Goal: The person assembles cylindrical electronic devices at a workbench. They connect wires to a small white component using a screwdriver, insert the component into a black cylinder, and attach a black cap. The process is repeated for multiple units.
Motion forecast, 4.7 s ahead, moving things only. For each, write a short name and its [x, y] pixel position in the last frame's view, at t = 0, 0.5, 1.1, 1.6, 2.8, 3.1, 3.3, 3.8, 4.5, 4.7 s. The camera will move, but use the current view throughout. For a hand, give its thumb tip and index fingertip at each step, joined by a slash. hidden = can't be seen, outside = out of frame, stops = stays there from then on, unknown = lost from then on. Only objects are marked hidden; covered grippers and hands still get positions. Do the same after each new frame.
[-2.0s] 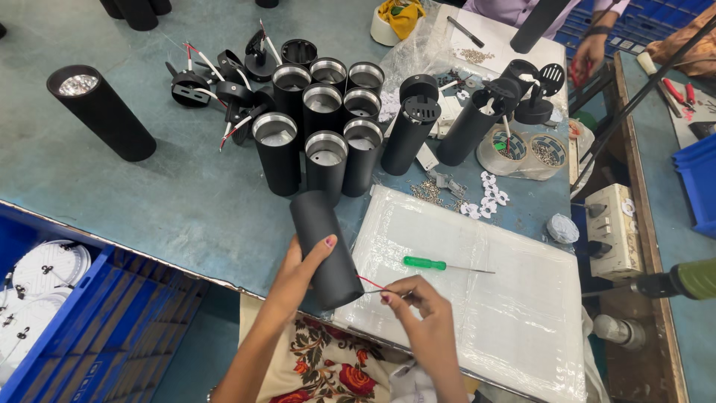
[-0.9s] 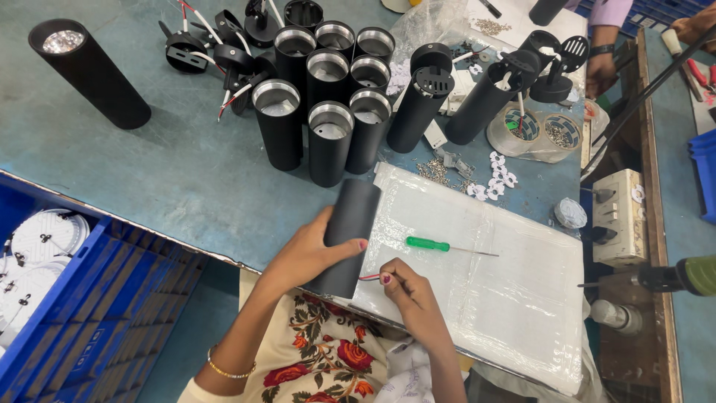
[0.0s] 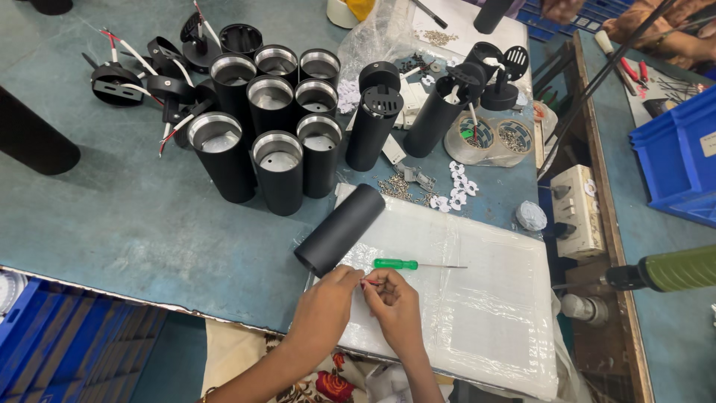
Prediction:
green-handled screwdriver: [411, 264] [411, 264] [411, 264] [411, 264] [411, 264] [411, 264] [411, 264] [428, 255] [456, 320] [452, 318]
white rectangular driver module: [393, 150] [393, 150] [420, 152] [434, 312] [427, 303] [422, 310] [400, 308] [400, 299] stops
left hand: [349, 290]/[359, 275] [347, 280]/[344, 272] [344, 279]/[346, 273] [353, 295]/[361, 283] [364, 292]/[366, 285] [366, 293]/[365, 286] [365, 291]/[364, 285] [372, 300]/[371, 295] [375, 306]/[375, 300] [375, 306]/[373, 300]
right hand: [365, 286]/[366, 285] [418, 202]/[423, 189] [421, 167]/[433, 145] [449, 328]/[430, 286] [445, 315]/[418, 286] [434, 325]/[420, 297] [406, 328]/[400, 298] [408, 260]/[414, 247] [519, 302]/[494, 342] [508, 299]/[488, 339]

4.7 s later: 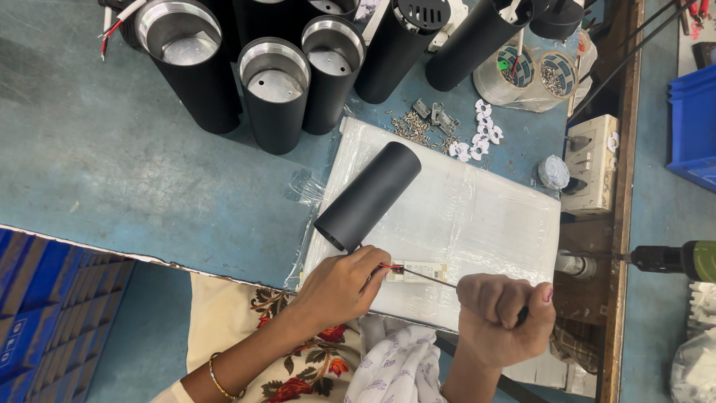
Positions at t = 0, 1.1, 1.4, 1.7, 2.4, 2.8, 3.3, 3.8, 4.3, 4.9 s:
green-handled screwdriver: [468, 290] [456, 294] [449, 289] [462, 293] [459, 291] [459, 295] [466, 296] [458, 292] [455, 290] [449, 285]
right hand: [550, 288]/[514, 324] [516, 301]/[496, 332] [509, 280]/[488, 318] [534, 291]/[508, 328] [512, 287]/[507, 323] [510, 284]/[504, 325] [535, 280]/[519, 318] [519, 285]/[506, 323] [516, 282]/[507, 319] [500, 268]/[492, 311]

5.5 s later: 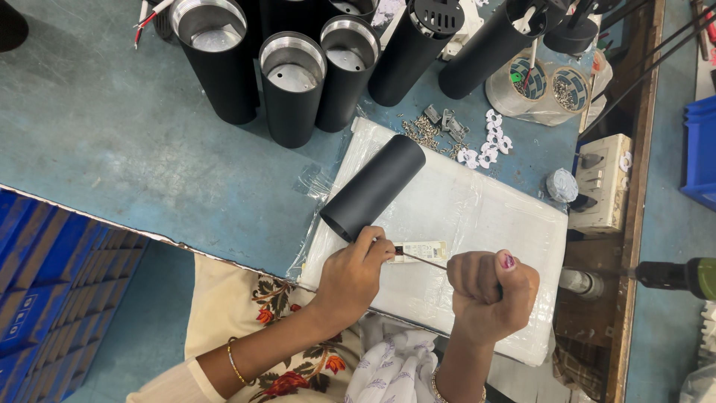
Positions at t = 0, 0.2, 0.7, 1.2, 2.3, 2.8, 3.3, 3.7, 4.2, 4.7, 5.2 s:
green-handled screwdriver: [458, 273] [457, 274] [487, 273] [533, 282] [495, 260] stops
white rectangular driver module: [420, 252] [420, 252] [420, 252] [417, 251] [421, 254] [421, 254] [421, 254] [421, 254] [417, 255] [416, 253] [408, 265]
small grey plastic terminal cover: hidden hidden hidden [453, 120] [452, 123] [444, 172] [447, 211] [405, 256] [396, 254] [395, 251] [391, 264]
left hand: [387, 256]/[385, 251] [391, 253]/[387, 252] [391, 256]/[391, 249] [376, 258]/[384, 244] [378, 268]/[385, 251] [373, 265]/[382, 245] [371, 267]/[381, 247] [373, 269]/[383, 250] [374, 271]/[384, 250] [372, 269]/[382, 247] [391, 272]/[386, 247]
right hand: [511, 261]/[499, 302] [512, 262]/[500, 303] [574, 276]/[540, 310] [564, 284]/[555, 281] [448, 140]/[450, 103] [448, 176]/[452, 165] [443, 225]/[454, 193] [405, 275]/[405, 241] [396, 271]/[394, 240] [397, 265]/[396, 240] [394, 277]/[397, 257]

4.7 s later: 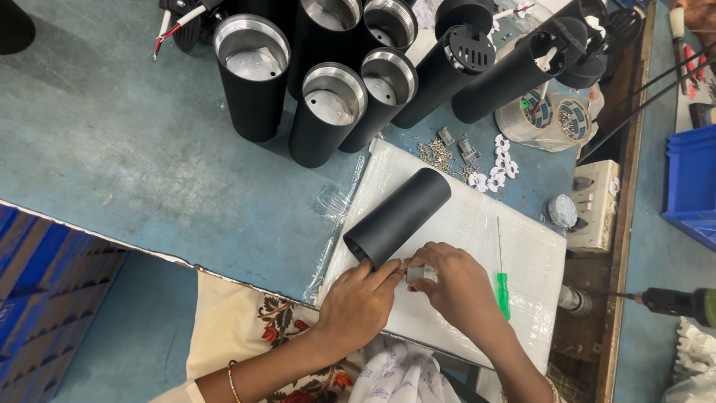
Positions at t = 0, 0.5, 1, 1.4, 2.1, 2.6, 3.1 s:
black cylinder housing with red and black wires: [397, 217] [397, 217] [397, 217] [397, 217] [397, 217] [397, 217] [385, 227]
white rectangular driver module: [428, 274] [423, 290] [431, 296] [437, 297] [423, 302] [407, 302] [382, 319]
small grey plastic terminal cover: [415, 275] [412, 283] [412, 289] [418, 282] [397, 276] [384, 273] [362, 283]
left hand: [389, 292]/[399, 270] [410, 296]/[405, 270] [421, 306]/[416, 284] [420, 300]/[424, 274] [394, 310]/[425, 309] [381, 318]/[380, 303] [383, 317]/[365, 299]
right hand: [413, 287]/[411, 262] [410, 299]/[415, 281] [410, 302]/[428, 287] [414, 300]/[424, 277] [414, 301]/[410, 276] [408, 284]/[407, 269] [414, 255]/[397, 216]

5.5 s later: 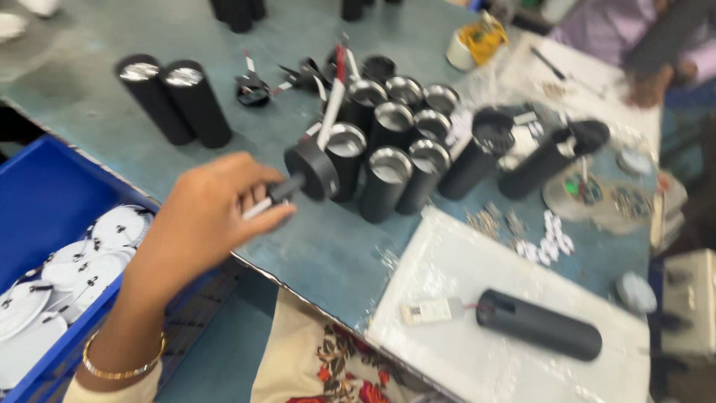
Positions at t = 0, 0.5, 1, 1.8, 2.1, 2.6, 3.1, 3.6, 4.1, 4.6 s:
green-handled screwdriver: hidden [465, 347] [463, 342] [474, 338] [463, 342] [476, 332] [502, 323] [486, 317] [485, 318] [472, 312]
black round mounting cap with white cable: [311, 170] [393, 244] [401, 243] [384, 268] [383, 267] [381, 265] [370, 261] [372, 262] stops
left hand: [289, 210]/[277, 183] [384, 269]/[380, 252] [381, 294]/[397, 284] [422, 323]/[416, 316] [421, 316]/[415, 310] [419, 316]/[417, 310] [416, 303]/[414, 298] stops
right hand: [560, 384]/[575, 359] [449, 339]/[451, 302] [442, 334]/[442, 304] [445, 332]/[452, 306] [430, 331]/[429, 323] [454, 319]/[448, 323] [570, 328]/[530, 353] [552, 323]/[515, 346] [552, 321]/[517, 346] [531, 317]/[503, 339]

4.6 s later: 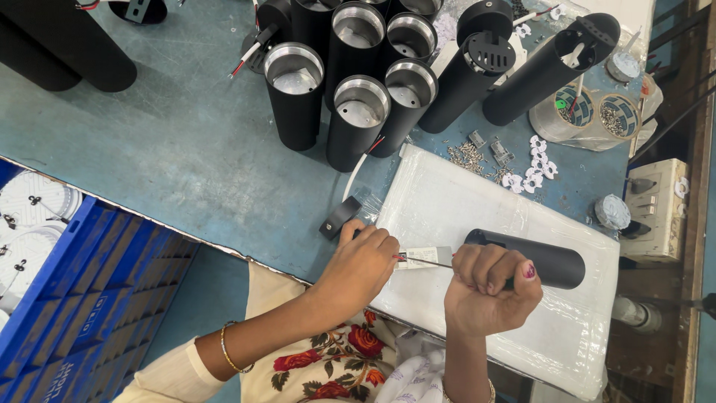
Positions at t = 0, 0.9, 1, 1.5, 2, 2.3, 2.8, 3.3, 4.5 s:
green-handled screwdriver: [463, 270] [448, 270] [450, 270] [458, 266] [456, 267] [452, 264] [452, 264] [452, 264] [472, 265]
right hand: [528, 267]/[495, 291] [505, 269]/[478, 290] [510, 266]/[481, 288] [521, 259]/[490, 282] [518, 260]/[486, 283] [510, 253]/[481, 280] [507, 250]/[479, 277] [504, 249]/[478, 279] [545, 251]/[511, 277]

